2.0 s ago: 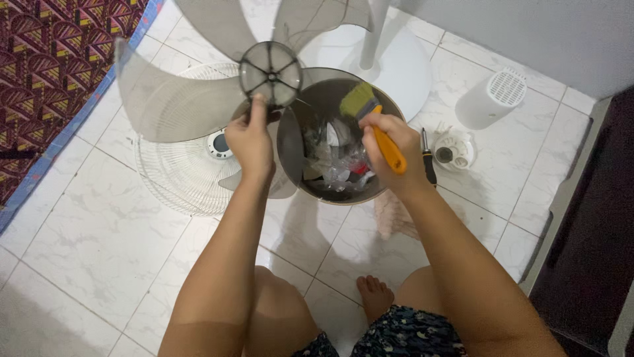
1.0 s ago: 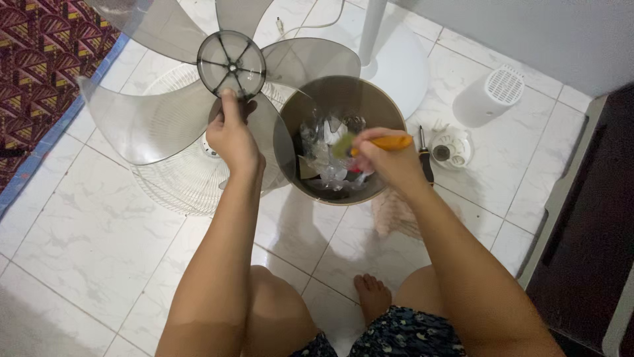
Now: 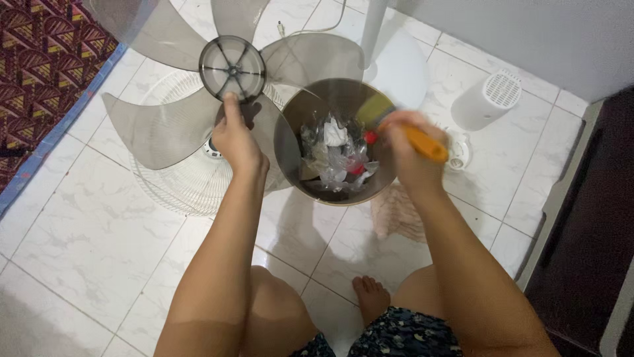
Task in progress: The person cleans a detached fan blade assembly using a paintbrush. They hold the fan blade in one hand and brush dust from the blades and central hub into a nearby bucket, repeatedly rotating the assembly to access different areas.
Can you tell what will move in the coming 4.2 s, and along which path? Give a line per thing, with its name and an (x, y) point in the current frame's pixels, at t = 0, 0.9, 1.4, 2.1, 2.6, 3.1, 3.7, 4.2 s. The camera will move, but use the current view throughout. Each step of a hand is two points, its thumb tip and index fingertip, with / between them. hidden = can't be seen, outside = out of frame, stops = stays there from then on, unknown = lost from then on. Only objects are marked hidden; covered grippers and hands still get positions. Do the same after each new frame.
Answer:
translucent gray fan blade assembly: (232, 70) (305, 84) (291, 78) (243, 66) (299, 73) (317, 73) (336, 78) (313, 85)
orange-handled paintbrush: (400, 130) (377, 117) (373, 124) (392, 139) (362, 133) (368, 126) (408, 113) (390, 124)
left hand: (229, 95)/(245, 110) (289, 104)/(296, 119) (275, 98)/(286, 110) (237, 90)/(254, 96) (289, 99)/(304, 104) (302, 101)/(319, 104) (292, 104)/(279, 100) (293, 104)/(296, 106)
right hand: (395, 128)/(387, 126) (367, 125)/(362, 114) (365, 131)/(361, 122) (377, 133)/(378, 144) (347, 133)/(356, 133) (345, 131)/(353, 129) (379, 116)/(385, 114) (366, 122)/(371, 114)

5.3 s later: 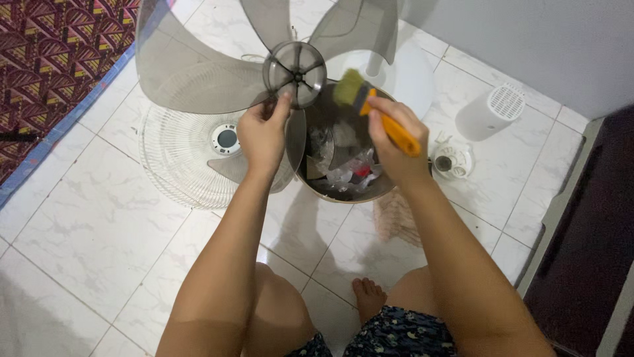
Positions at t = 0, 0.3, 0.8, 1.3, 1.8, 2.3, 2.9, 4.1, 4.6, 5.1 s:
translucent gray fan blade assembly: (295, 75) (280, 72) (280, 71) (301, 74) (282, 66) (300, 74) (274, 67) (290, 73) (261, 67) (258, 67)
orange-handled paintbrush: (377, 111) (390, 115) (394, 117) (366, 128) (368, 131) (366, 122) (368, 126) (369, 120) (384, 122) (410, 115)
left hand: (287, 96)/(284, 104) (272, 91)/(274, 107) (273, 90)/(276, 102) (291, 95)/(295, 113) (274, 89)/(281, 102) (289, 96)/(291, 112) (265, 88)/(276, 94) (278, 94)/(289, 101) (254, 89)/(266, 94) (251, 90)/(261, 96)
right hand: (374, 111)/(373, 98) (388, 114)/(387, 106) (389, 117)/(387, 106) (360, 132)/(358, 118) (365, 137)/(363, 127) (362, 127)/(361, 111) (367, 128)/(365, 117) (364, 126)/(366, 111) (379, 124)/(378, 115) (407, 112)/(405, 102)

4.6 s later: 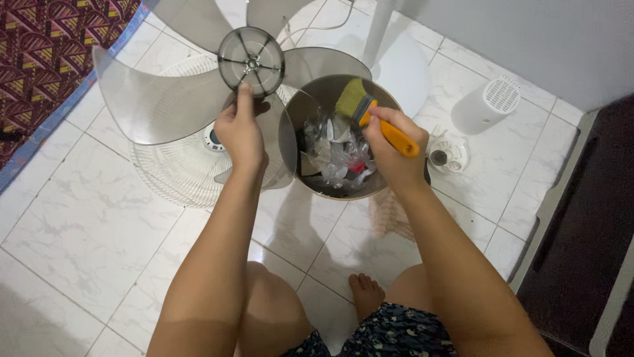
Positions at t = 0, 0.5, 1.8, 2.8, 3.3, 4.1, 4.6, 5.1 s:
translucent gray fan blade assembly: (252, 62) (248, 63) (265, 67) (304, 79) (288, 74) (248, 64) (291, 70) (250, 63)
orange-handled paintbrush: (376, 117) (403, 109) (380, 141) (376, 109) (357, 127) (370, 144) (380, 113) (392, 135)
left hand: (244, 86)/(258, 91) (242, 86)/(253, 92) (257, 90)/(269, 95) (292, 98)/(297, 108) (277, 96)/(287, 109) (243, 87)/(256, 90) (280, 92)/(284, 105) (244, 86)/(256, 91)
right hand: (372, 119)/(371, 110) (400, 106)/(398, 97) (371, 131)/(370, 134) (372, 110)/(371, 101) (352, 128)/(351, 121) (364, 143)/(362, 145) (375, 115)/(372, 104) (389, 131)/(386, 132)

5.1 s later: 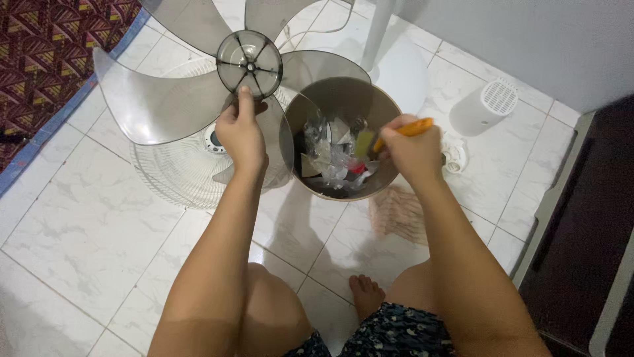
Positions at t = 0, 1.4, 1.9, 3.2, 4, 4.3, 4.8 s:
translucent gray fan blade assembly: (250, 65) (281, 74) (278, 71) (230, 66) (301, 73) (317, 75) (339, 68)
orange-handled paintbrush: (390, 136) (397, 112) (370, 119) (405, 122) (360, 125) (365, 123) (393, 115)
left hand: (243, 89)/(255, 93) (274, 96)/(280, 111) (268, 90)/(283, 101) (229, 91)/(248, 95) (292, 98)/(306, 103) (304, 101)/(320, 112) (288, 95)/(283, 94)
right hand: (388, 131)/(385, 132) (393, 105)/(391, 108) (363, 118)/(362, 112) (405, 109)/(399, 118) (336, 131)/(343, 131) (340, 129)/(347, 129) (368, 116)/(373, 114)

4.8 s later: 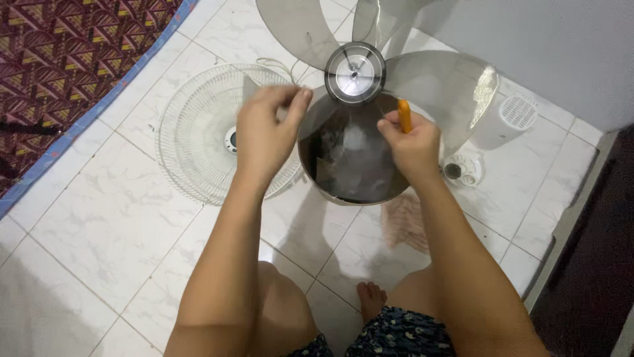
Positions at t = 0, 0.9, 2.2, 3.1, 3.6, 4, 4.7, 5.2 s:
translucent gray fan blade assembly: (355, 73) (302, 78) (278, 70) (298, 73) (288, 69) (271, 64) (267, 63) (308, 73)
orange-handled paintbrush: (405, 121) (426, 131) (388, 117) (365, 119) (371, 125) (378, 131) (390, 128) (367, 124)
left hand: (307, 95)/(301, 95) (288, 93)/(289, 99) (269, 88)/(276, 98) (286, 92)/(297, 100) (278, 89)/(288, 99) (263, 85)/(277, 93) (262, 86)/(274, 93) (300, 95)/(304, 106)
right hand: (380, 121)/(386, 119) (433, 108)/(427, 106) (387, 122)/(393, 118) (363, 128)/(357, 120) (370, 131)/(366, 125) (376, 136)/(374, 130) (384, 130)/(381, 124) (361, 135)/(361, 120)

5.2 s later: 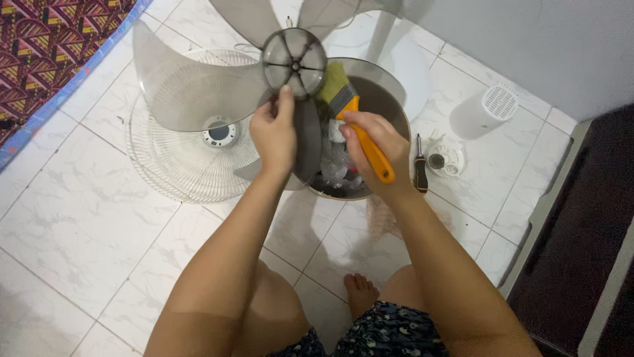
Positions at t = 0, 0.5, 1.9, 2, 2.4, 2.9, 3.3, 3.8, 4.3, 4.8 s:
translucent gray fan blade assembly: (294, 64) (269, 56) (234, 58) (231, 52) (246, 56) (243, 59) (273, 66) (155, 68) (212, 136) (222, 140)
orange-handled paintbrush: (357, 119) (363, 123) (408, 118) (420, 115) (440, 94) (412, 108) (382, 124) (430, 111) (412, 125) (402, 121)
left hand: (286, 88)/(291, 100) (260, 81)/(277, 87) (232, 81)/(247, 86) (230, 79)/(245, 84) (242, 81)/(257, 88) (241, 84)/(258, 88) (265, 89)/(277, 101) (152, 84)/(168, 96) (202, 133)/(210, 143) (217, 138)/(227, 148)
right hand: (351, 130)/(351, 115) (360, 129)/(358, 121) (415, 111)/(401, 112) (434, 106)/(417, 111) (454, 91)/(433, 91) (414, 108)/(407, 103) (378, 125)/(372, 120) (426, 100)/(418, 103) (419, 110)/(403, 119) (410, 109)/(394, 120)

